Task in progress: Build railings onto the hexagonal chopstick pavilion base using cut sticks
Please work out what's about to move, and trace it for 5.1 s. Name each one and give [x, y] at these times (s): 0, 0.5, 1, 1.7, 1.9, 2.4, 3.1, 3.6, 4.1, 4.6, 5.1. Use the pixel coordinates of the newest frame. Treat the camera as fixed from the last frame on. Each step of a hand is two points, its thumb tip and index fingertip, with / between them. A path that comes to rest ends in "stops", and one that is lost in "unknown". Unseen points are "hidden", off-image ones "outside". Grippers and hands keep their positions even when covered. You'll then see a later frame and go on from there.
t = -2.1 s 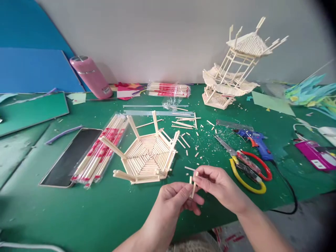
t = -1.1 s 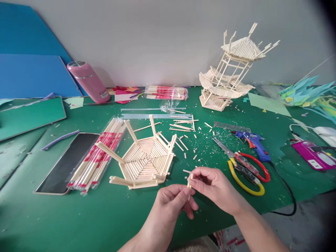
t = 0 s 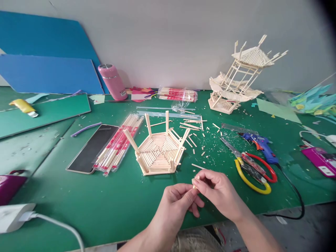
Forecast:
hexagonal chopstick pavilion base: [159, 150] [159, 150] [159, 150] [159, 151] [161, 148] [161, 135] [159, 124] stops
short cut wooden stick: [195, 185] [192, 188] [192, 187] [188, 180] [188, 180] [190, 177] [176, 119] [171, 118] stops
short cut wooden stick: [194, 187] [190, 191] hidden hidden hidden hidden [189, 168] stops
left hand: [201, 188]/[205, 201] [198, 191]/[202, 205] [146, 187]/[145, 183] [151, 171]/[154, 176] [154, 166]/[153, 171] [159, 141]/[148, 149] [156, 125]/[149, 130] [154, 120]/[149, 130] [153, 120]/[148, 132] stops
right hand: [194, 180]/[199, 192] [191, 182]/[196, 193] [190, 175]/[192, 183] [194, 180]/[193, 186] [195, 180]/[192, 186] [199, 179]/[192, 179] [182, 115]/[175, 114] [176, 114]/[168, 115] [175, 115]/[167, 115] [178, 112]/[171, 114] [175, 113]/[167, 115]

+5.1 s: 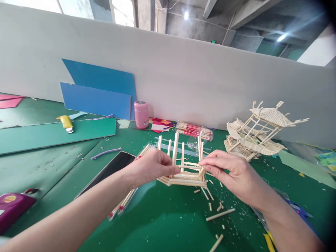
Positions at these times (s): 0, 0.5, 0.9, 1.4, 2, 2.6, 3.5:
hexagonal chopstick pavilion base: [183, 170] [183, 170] [183, 170] [183, 171] [183, 171] [181, 178] [184, 196]
short cut wooden stick: [201, 172] [201, 171] [201, 171] [201, 172] [201, 171] [211, 179] outside
left hand: [183, 170]/[172, 179] [183, 171]/[173, 179] [183, 171]/[174, 179] [183, 169]/[173, 179] [183, 172]/[175, 181] [179, 182]/[170, 194] outside
right hand: [207, 168]/[197, 166] [205, 166]/[196, 166] [206, 168]/[196, 166] [206, 168]/[196, 164] [205, 166]/[196, 165] [219, 177]/[211, 174] outside

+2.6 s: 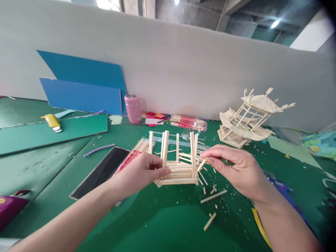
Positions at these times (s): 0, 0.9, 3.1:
hexagonal chopstick pavilion base: [174, 168] [178, 184] [178, 184]
short cut wooden stick: [202, 165] [217, 237] [242, 226]
left hand: [171, 171]/[163, 183] [223, 248]/outside [246, 229]/[248, 246]
right hand: [208, 163]/[201, 161] [223, 230]/[214, 231] unknown

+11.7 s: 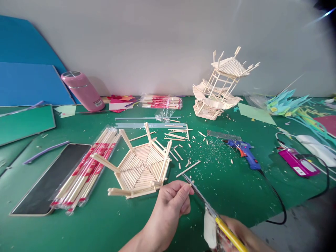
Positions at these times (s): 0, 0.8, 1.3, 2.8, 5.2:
red and yellow handled scissors: [216, 219] [222, 225] [221, 224] hidden [235, 200]
short cut wooden stick: [191, 184] [197, 193] [195, 189] [197, 189] [191, 187]
left hand: [191, 183]/[194, 196] [196, 193]/[199, 208] [195, 194]/[198, 212] [194, 196]/[198, 210] [193, 190]/[195, 203]
right hand: [214, 245]/[208, 237] [224, 251]/[212, 204] [220, 245]/[209, 210] unknown

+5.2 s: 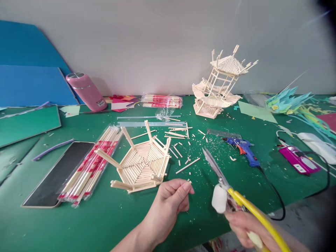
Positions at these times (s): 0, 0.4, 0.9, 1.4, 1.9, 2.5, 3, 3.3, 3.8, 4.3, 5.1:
red and yellow handled scissors: [231, 193] [229, 186] [236, 183] [231, 183] [234, 185] stops
short cut wooden stick: [189, 182] [189, 182] [187, 187] [186, 191] [188, 188] [191, 184] [187, 185] [188, 184] [188, 185] [187, 186] [187, 183]
short cut wooden stick: hidden hidden [186, 185] [186, 185] [188, 193] [193, 182] [188, 190] [188, 188] [188, 189] [188, 190] [190, 178]
left hand: [191, 184]/[193, 197] [189, 183]/[194, 193] [186, 202]/[185, 211] [182, 194]/[182, 200] [181, 198]/[182, 206] [192, 183]/[198, 196] [189, 184]/[197, 194] [189, 185]/[197, 193] [189, 186]/[197, 195] [189, 187]/[197, 196] [191, 184]/[194, 194]
right hand: [227, 212]/[219, 217] [223, 196]/[224, 189] [233, 188]/[237, 180] [223, 187]/[222, 175] [194, 192]/[195, 196] [195, 179]/[192, 175] [187, 178]/[185, 187] [189, 176]/[185, 183] [188, 176]/[188, 185] [188, 177]/[188, 187] [203, 171]/[197, 169]

